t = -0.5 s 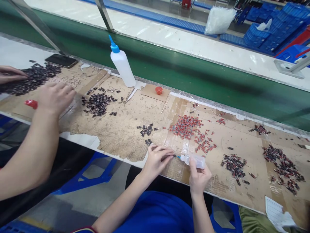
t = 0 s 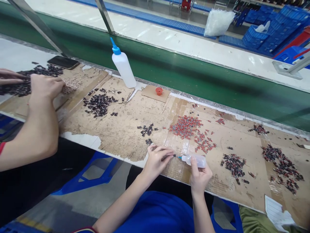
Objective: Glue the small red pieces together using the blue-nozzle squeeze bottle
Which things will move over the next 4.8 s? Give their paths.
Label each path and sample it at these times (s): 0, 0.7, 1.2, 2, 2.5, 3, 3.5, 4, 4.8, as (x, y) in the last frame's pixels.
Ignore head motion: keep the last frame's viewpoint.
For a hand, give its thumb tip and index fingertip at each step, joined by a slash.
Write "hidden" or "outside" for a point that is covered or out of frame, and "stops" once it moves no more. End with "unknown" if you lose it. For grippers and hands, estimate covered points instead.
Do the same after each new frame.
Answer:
small dark red and black piece: (174, 155) (184, 154) (175, 163) (176, 160) (177, 161) (178, 163) (177, 163) (179, 165) hidden
left hand: (171, 154)/(173, 154) (184, 157)/(185, 158) (172, 164)/(175, 166) (173, 160)/(174, 161) (177, 164)/(177, 163) (176, 165)/(178, 164) (177, 166)/(177, 163) (180, 170)/(181, 166) (158, 146)/(159, 142)
right hand: (192, 157)/(191, 159) (190, 158)/(202, 155) (181, 171)/(173, 166) (180, 161)/(178, 161) (180, 162)/(179, 165) (180, 165)/(179, 167) (179, 164)/(179, 163) (181, 169)/(179, 164) (233, 177)/(239, 172)

